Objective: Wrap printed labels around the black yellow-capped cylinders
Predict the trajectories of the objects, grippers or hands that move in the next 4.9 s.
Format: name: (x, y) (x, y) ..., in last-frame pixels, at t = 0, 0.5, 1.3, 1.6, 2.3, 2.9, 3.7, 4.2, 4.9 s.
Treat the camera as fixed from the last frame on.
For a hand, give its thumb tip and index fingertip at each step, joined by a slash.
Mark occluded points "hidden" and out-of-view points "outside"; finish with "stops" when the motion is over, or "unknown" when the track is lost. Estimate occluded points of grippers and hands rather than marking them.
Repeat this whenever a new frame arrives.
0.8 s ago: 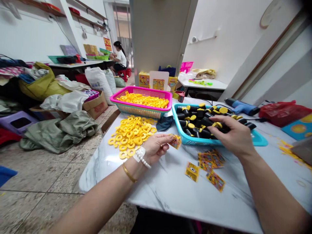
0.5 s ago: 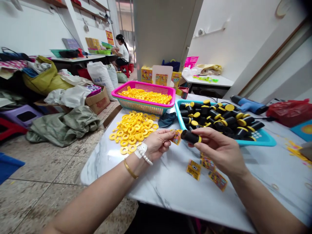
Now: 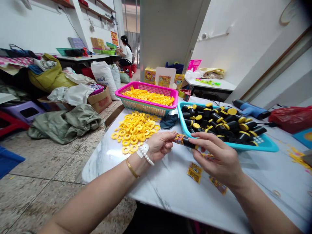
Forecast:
black cylinder with yellow cap: (189, 142) (194, 145) (193, 138) (189, 140) (191, 143) (193, 141) (191, 143) (196, 142) (186, 142)
yellow printed label sleeve: (179, 138) (178, 139) (178, 136) (178, 137) (181, 139) (180, 136) (181, 139) (186, 137) (182, 140)
left hand: (177, 133)/(175, 136) (176, 134)/(174, 136) (174, 133)/(174, 133) (174, 131)/(173, 134) (182, 133)/(179, 137) (180, 130)/(174, 134) (181, 132)/(177, 136) (184, 137)/(179, 128) (189, 143)/(186, 139)
right hand: (195, 149)/(189, 142) (198, 146)/(193, 138) (197, 145)/(197, 135) (193, 148)/(191, 139) (194, 150)/(194, 141) (195, 146)/(196, 136) (192, 151)/(194, 141) (197, 149)/(199, 141) (192, 149)/(190, 141)

